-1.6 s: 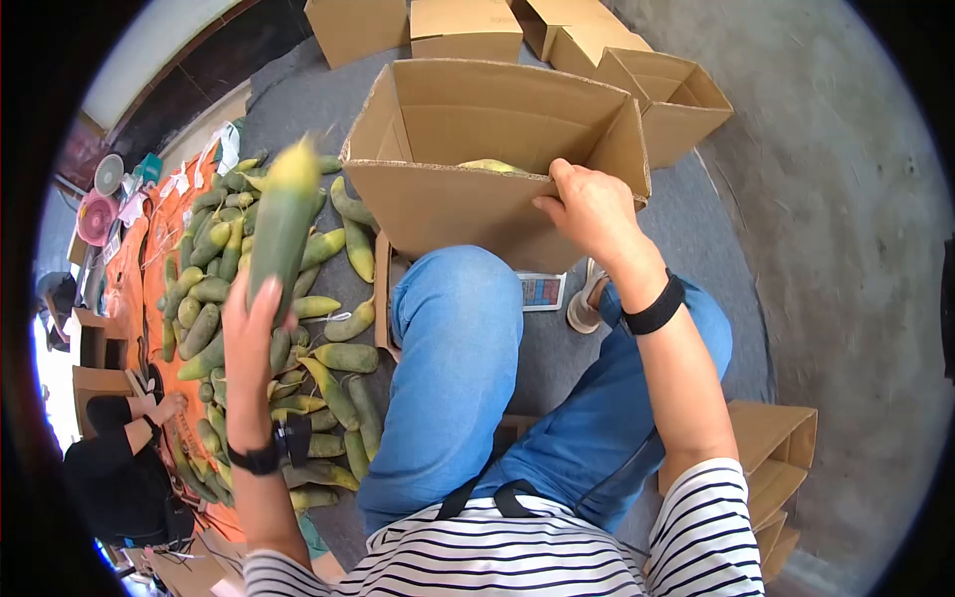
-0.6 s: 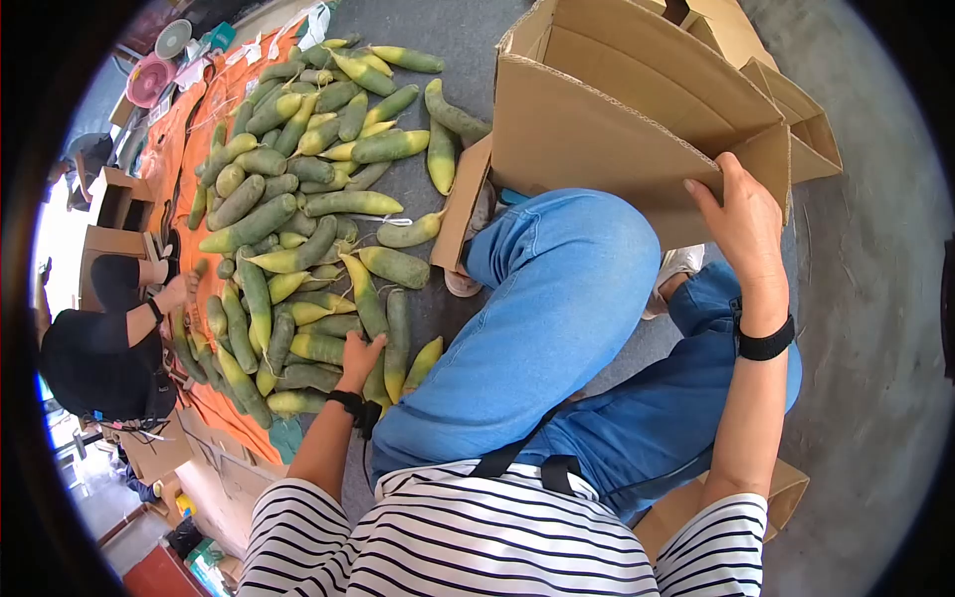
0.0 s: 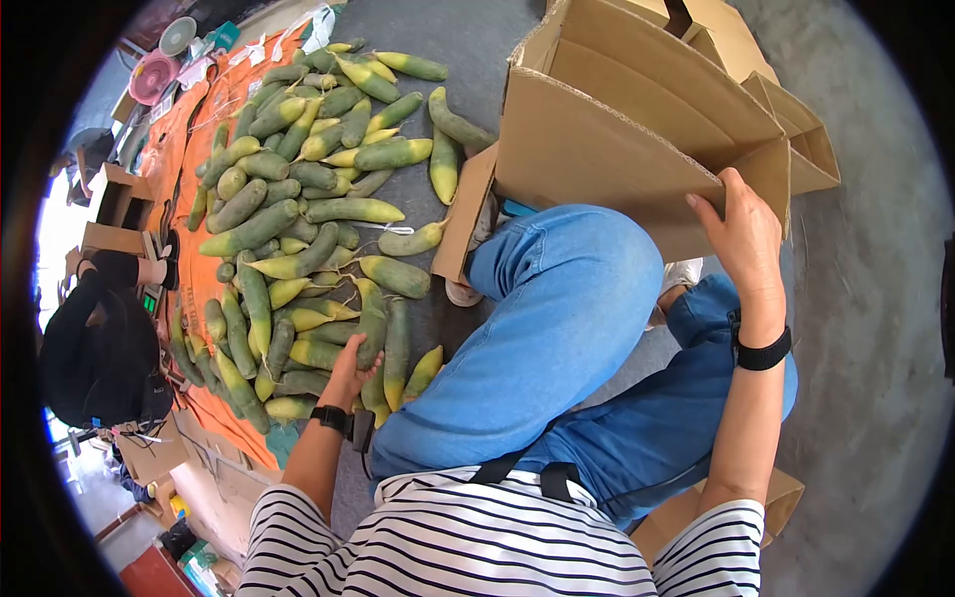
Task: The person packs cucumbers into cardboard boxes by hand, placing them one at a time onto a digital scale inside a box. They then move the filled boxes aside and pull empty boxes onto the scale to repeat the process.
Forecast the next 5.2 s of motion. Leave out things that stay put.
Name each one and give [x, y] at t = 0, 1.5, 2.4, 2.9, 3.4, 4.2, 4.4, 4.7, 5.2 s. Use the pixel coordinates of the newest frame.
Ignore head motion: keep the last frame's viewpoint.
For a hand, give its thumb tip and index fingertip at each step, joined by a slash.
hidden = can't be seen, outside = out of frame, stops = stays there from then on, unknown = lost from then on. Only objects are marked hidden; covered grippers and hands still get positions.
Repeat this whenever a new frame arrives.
green cucumber with yellow tip: [372, 318] [686, 126] stops
large green cucumber: [255, 303] [249, 302] [273, 308] [193, 246] [211, 240] [316, 174] [442, 120] [662, 50] hidden
left hand: [361, 334]/[374, 341] [277, 337]/[255, 329] [277, 326]/[300, 318] [206, 277]/[225, 263] [221, 271]/[242, 252] [319, 266]/[314, 229] [391, 246]/[371, 161] [587, 90]/[607, 16] [539, 43]/outside

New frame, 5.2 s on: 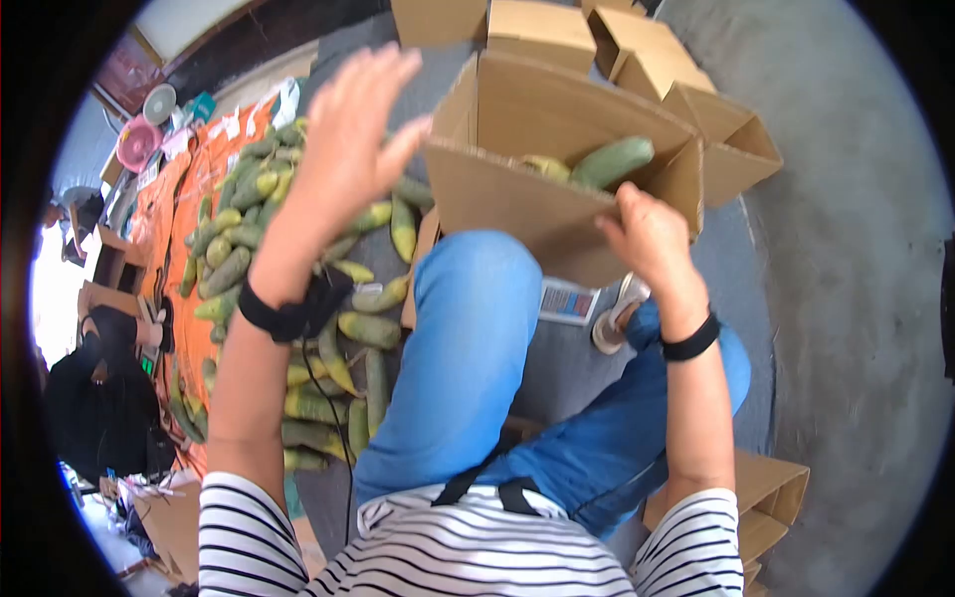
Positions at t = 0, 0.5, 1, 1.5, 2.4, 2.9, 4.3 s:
green cucumber with yellow tip: [609, 163] [609, 163] [615, 177] [601, 196] hidden hidden hidden
left hand: [419, 122]/[413, 59] [483, 307]/[485, 243] [466, 311]/[472, 246] [458, 305]/[464, 237] [458, 304]/[456, 243] [466, 299]/[469, 243] [339, 392]/[324, 390]
right hand: [601, 221]/[624, 208] [594, 204]/[628, 216] [629, 168]/[631, 168] [629, 191]/[619, 168] [617, 184]/[627, 151] [595, 271]/[606, 254] [614, 238]/[615, 175]

